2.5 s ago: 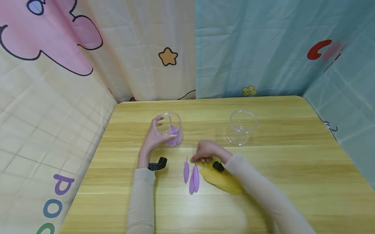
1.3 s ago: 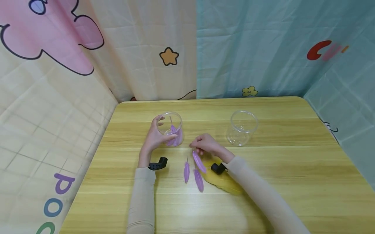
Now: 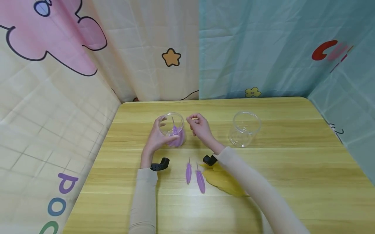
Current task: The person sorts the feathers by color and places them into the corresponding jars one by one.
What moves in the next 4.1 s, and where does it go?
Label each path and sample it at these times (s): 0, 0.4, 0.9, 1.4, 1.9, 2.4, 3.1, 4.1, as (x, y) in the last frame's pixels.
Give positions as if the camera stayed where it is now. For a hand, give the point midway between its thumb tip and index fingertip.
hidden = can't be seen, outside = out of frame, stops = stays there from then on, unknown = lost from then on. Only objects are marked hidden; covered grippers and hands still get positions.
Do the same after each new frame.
purple feather: (200, 181) (200, 181) (206, 179) (209, 169) (210, 169) (211, 168) (192, 140) hidden
right hand: (186, 119) (194, 153) (197, 168) (197, 163) (197, 163) (197, 163) (187, 126) (184, 115)

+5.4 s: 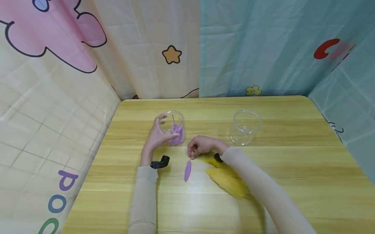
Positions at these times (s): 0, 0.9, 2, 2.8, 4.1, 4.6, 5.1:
purple feather: (187, 170) (186, 168) (175, 121) hidden hidden hidden hidden
right hand: (190, 159) (193, 159) (187, 121) (207, 112) (251, 122) (246, 124) (247, 123)

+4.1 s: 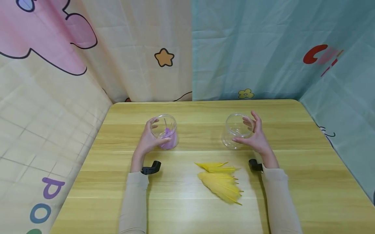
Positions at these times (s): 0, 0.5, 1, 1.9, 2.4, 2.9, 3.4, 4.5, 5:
yellow feather: (223, 170) (223, 170) (223, 170) (223, 170) (222, 169) (222, 168) (222, 167) (234, 116) (231, 136)
left hand: (162, 128) (162, 128) (161, 127) (227, 150) (237, 169) (237, 172) (237, 166) (232, 106) (225, 128)

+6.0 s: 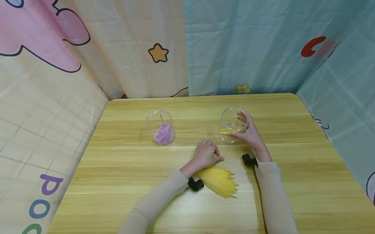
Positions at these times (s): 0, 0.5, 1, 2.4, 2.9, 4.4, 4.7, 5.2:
yellow feather: (207, 160) (210, 158) (218, 141) (227, 113) (225, 125) stops
left hand: (220, 160) (221, 154) (223, 122) (227, 99) (220, 112) (229, 179) (229, 177) (229, 173)

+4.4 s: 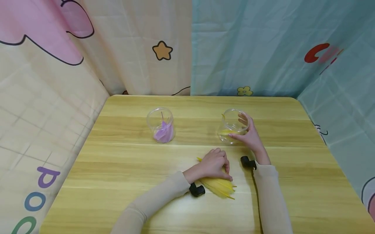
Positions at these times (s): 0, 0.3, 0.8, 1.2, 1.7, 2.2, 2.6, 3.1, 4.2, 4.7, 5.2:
yellow feather: hidden hidden hidden hidden hidden (214, 174) (213, 172) (215, 153) (231, 133) stops
left hand: (228, 179) (228, 177) (228, 173) (227, 167) (227, 170) (225, 171) (228, 169) (232, 139) (231, 107) (225, 127) (225, 164)

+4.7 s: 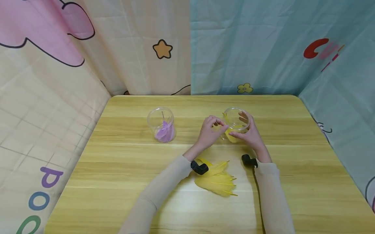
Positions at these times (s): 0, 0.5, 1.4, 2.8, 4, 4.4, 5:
yellow feather: (217, 168) (217, 168) (217, 168) (231, 130) hidden hidden hidden
left hand: (226, 127) (226, 163) (230, 163) (237, 112) (234, 181) (231, 188) (229, 184)

